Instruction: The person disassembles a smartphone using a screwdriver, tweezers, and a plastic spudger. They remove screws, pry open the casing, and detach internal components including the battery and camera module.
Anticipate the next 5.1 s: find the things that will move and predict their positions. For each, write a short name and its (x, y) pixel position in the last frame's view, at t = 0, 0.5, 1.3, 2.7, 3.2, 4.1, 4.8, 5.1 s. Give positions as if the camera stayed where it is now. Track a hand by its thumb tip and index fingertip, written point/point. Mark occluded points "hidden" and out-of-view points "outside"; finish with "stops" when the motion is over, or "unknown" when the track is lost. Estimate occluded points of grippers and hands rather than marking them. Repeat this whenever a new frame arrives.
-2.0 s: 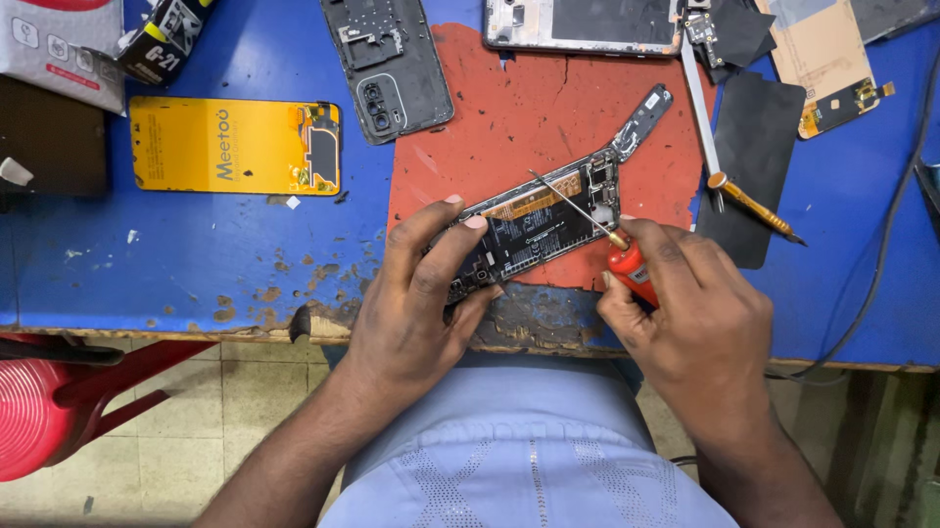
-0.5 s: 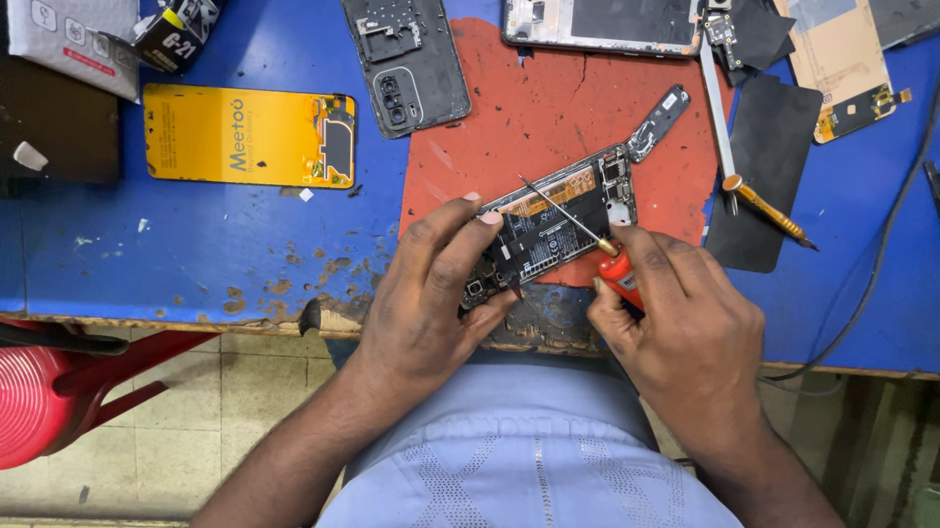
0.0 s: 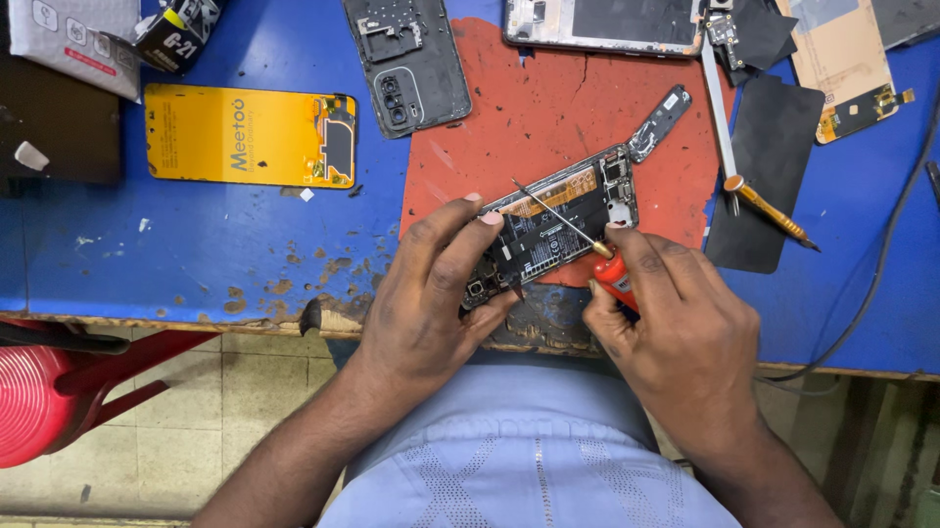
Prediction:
red electric rotary tool: (620, 285) (614, 287) (604, 288) (587, 292) (580, 294) (577, 295) (763, 247) (906, 229)
left hand: (514, 298)/(492, 222) (516, 300)/(492, 222) (517, 303)/(488, 219) (517, 304)/(464, 204) (520, 300)/(459, 202) (520, 300)/(463, 203) (521, 301)/(465, 203) (517, 295)/(473, 209)
right hand: (597, 284)/(616, 229) (593, 285)/(611, 230) (589, 290)/(599, 235) (570, 293)/(582, 236) (565, 295)/(576, 239) (562, 300)/(573, 243) (728, 243)/(776, 184) (859, 203)/(916, 174)

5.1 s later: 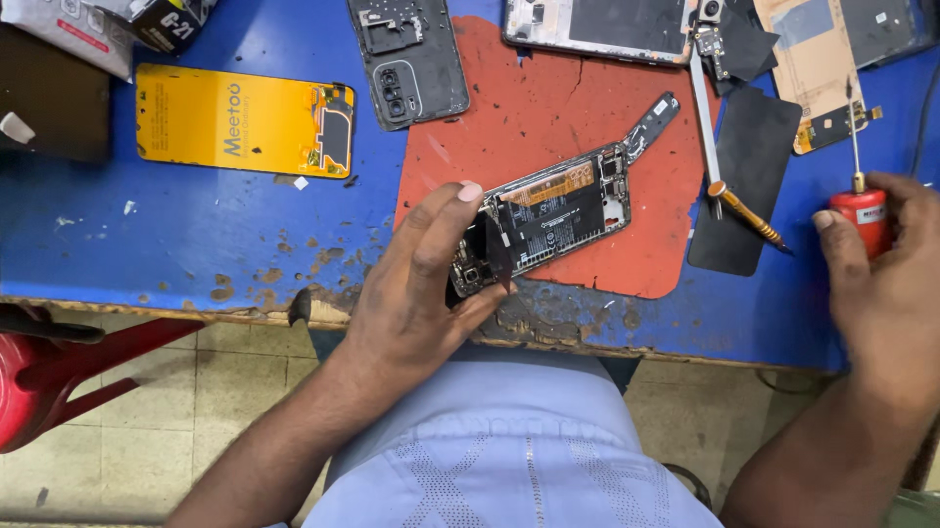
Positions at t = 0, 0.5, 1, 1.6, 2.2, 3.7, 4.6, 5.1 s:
red electric rotary tool: (867, 235) (900, 246) stops
left hand: (508, 292)/(472, 201) (504, 287)/(471, 193) (502, 288)/(467, 183) (501, 286)/(471, 174) (506, 289)/(471, 174) (505, 292)/(466, 171) (505, 290)/(468, 197) (511, 296)/(449, 188)
right hand: (824, 211)/(874, 185) (656, 176)/(659, 134) (609, 163)/(615, 155) (607, 161)/(611, 162) (550, 198)/(544, 163) (511, 182)/(519, 170) outside outside

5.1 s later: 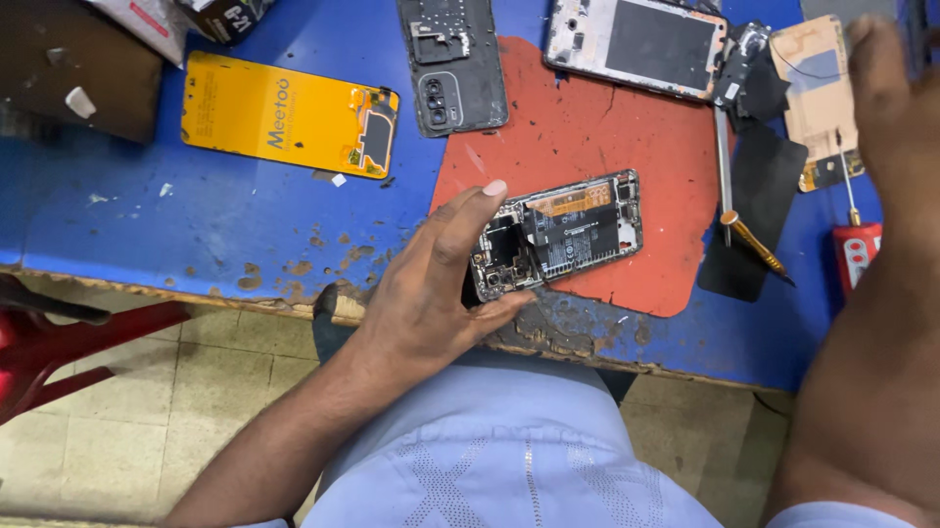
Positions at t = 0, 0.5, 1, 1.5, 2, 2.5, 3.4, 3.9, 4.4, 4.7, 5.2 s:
opened smartphone with exposed battery: (555, 235) (560, 238) (576, 241) (562, 233) (554, 231) (576, 239) (689, 89) (637, 127) (641, 162) (636, 168) (631, 168)
small black phone board with thin cable: (739, 66) (739, 66) (753, 77) (696, 22) (571, 47) (471, 68) stops
left hand: (527, 306)/(492, 192) (514, 300)/(504, 189) (525, 303)/(539, 192) (516, 296)/(531, 188) (513, 293)/(524, 183) (520, 301)/(539, 200) (618, 53)/(628, 35) (623, 138)/(638, 99) (631, 166)/(642, 142) (630, 172)/(643, 143) (615, 169)/(640, 143)
right hand: (775, 59)/(783, 36) (887, 62)/(881, 44) (742, 85)/(784, 18) (726, 1)/outside (460, 81)/(446, 55) (607, 244)/(590, 152) (693, 158)/(720, 100) (698, 141)/(746, 64) (709, 142)/(731, 121) (734, 125)/(750, 106) (783, 109)/(785, 98)

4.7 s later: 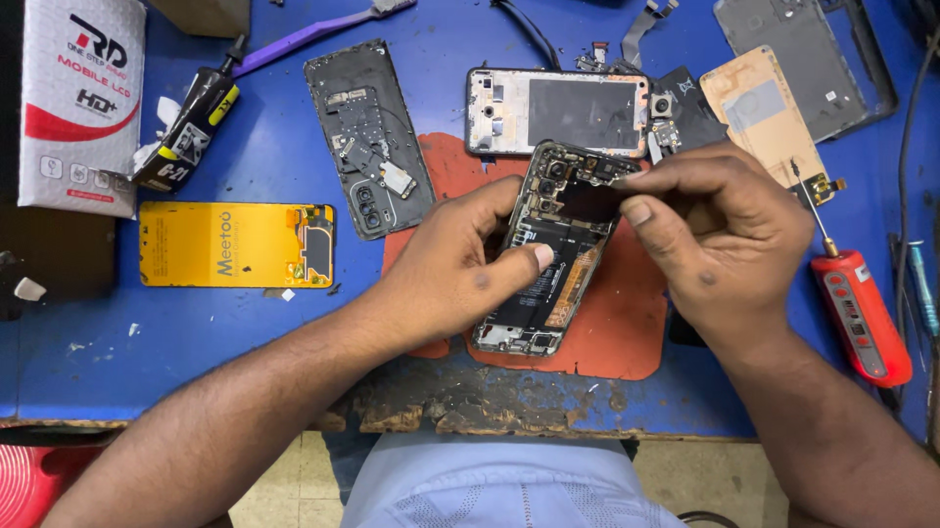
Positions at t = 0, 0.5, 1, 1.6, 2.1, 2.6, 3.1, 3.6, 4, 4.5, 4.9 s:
opened smartphone with exposed battery: (554, 248) (551, 246) (535, 284) (527, 298) (530, 288) (543, 285) (540, 290) (545, 282) (543, 284) (530, 286) (527, 287)
orange precision screwdriver: hidden hidden hidden (691, 286) (745, 245) (693, 210) (684, 217) (681, 216) (671, 213) (656, 209) (674, 199)
left hand: (546, 254)/(560, 221) (534, 251)/(557, 221) (534, 274)/(543, 254) (525, 295)/(527, 251) (523, 348)/(524, 288) (521, 359)/(516, 325) (520, 306)/(566, 271) (490, 345)/(552, 308) (505, 338)/(515, 313) (492, 338)/(527, 288) (484, 333)/(522, 285)
right hand: (634, 201)/(647, 181) (675, 184)/(680, 169) (846, 110)/(840, 102) (695, 302)/(711, 261) (734, 229)/(769, 170) (699, 190)/(718, 143) (693, 194)/(710, 154) (691, 195)/(712, 152) (674, 207)/(697, 152) (633, 223)/(652, 158) (653, 208)/(694, 141)

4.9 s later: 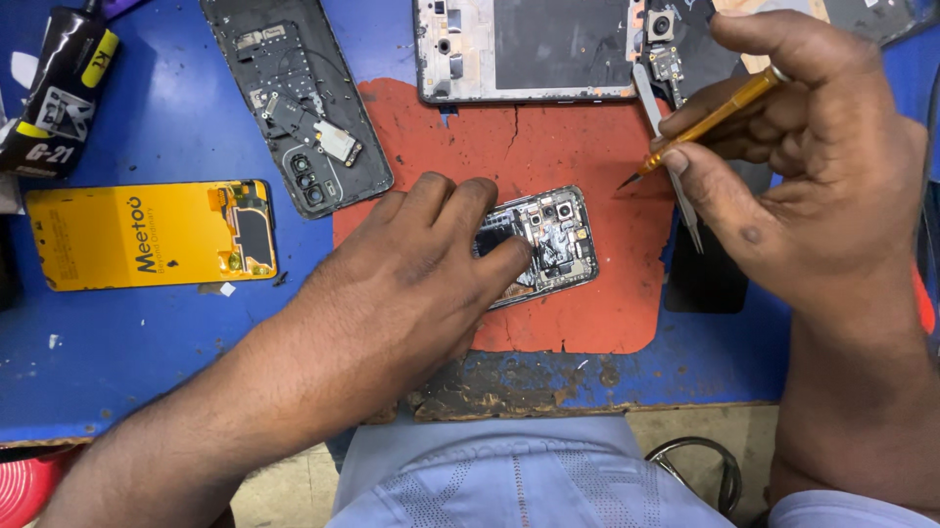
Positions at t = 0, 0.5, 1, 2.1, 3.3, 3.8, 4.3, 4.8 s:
opened smartphone with exposed battery: (510, 252) (507, 253) (507, 251) (516, 240) (550, 127) (527, 166) (532, 179) (597, 244)
orange precision screwdriver: (702, 128) (705, 129) (710, 128) (719, 129) (651, 248) hidden hidden hidden
left hand: (459, 309)/(503, 251) (463, 326)/(501, 256) (454, 322)/(497, 250) (471, 314)/(499, 241) (484, 166)/(515, 124) (529, 202)/(461, 28) (500, 180)/(497, 101) (515, 266)/(548, 246)
right hand: (673, 142)/(744, 42) (685, 149)/(749, 43) (692, 155)/(753, 59) (698, 152)/(762, 53) (620, 211)/(630, 151) (571, 232)/(612, 227) (556, 244)/(577, 221) (588, 217)/(568, 164)

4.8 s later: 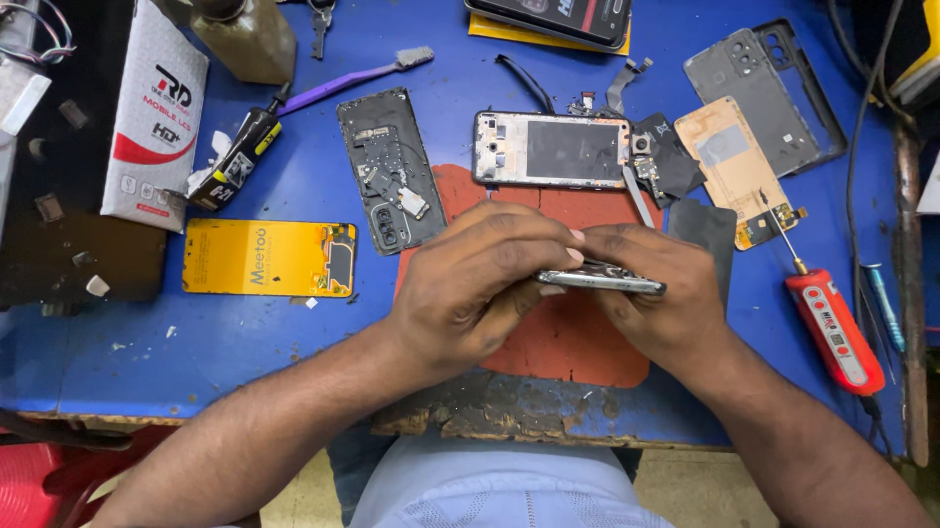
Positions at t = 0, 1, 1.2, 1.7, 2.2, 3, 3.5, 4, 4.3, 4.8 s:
opened smartphone with exposed battery: (599, 279) (558, 270) (559, 272) (558, 269) (536, 242) (509, 213) (511, 250) (522, 272) (539, 286) (538, 290)
orange precision screwdriver: hidden hidden hidden hidden hidden hidden (600, 279) (660, 241) (632, 278) (608, 291)
left hand: (548, 282)/(571, 256) (528, 231)/(528, 210) (527, 230)/(525, 217) (524, 229)/(532, 203) (524, 233)/(539, 217) (545, 269)/(481, 135) (522, 264)/(547, 208) (521, 215)/(557, 235) (537, 237)/(555, 275) (542, 241)/(561, 272)
right hand: (593, 275)/(579, 236) (585, 312)/(569, 293) (587, 313)/(570, 295) (587, 309)/(568, 289) (601, 285)/(570, 275) (549, 318)/(564, 258) (602, 301)/(604, 259) (648, 245)/(641, 229) (595, 276)/(592, 261) (576, 282)/(576, 259)

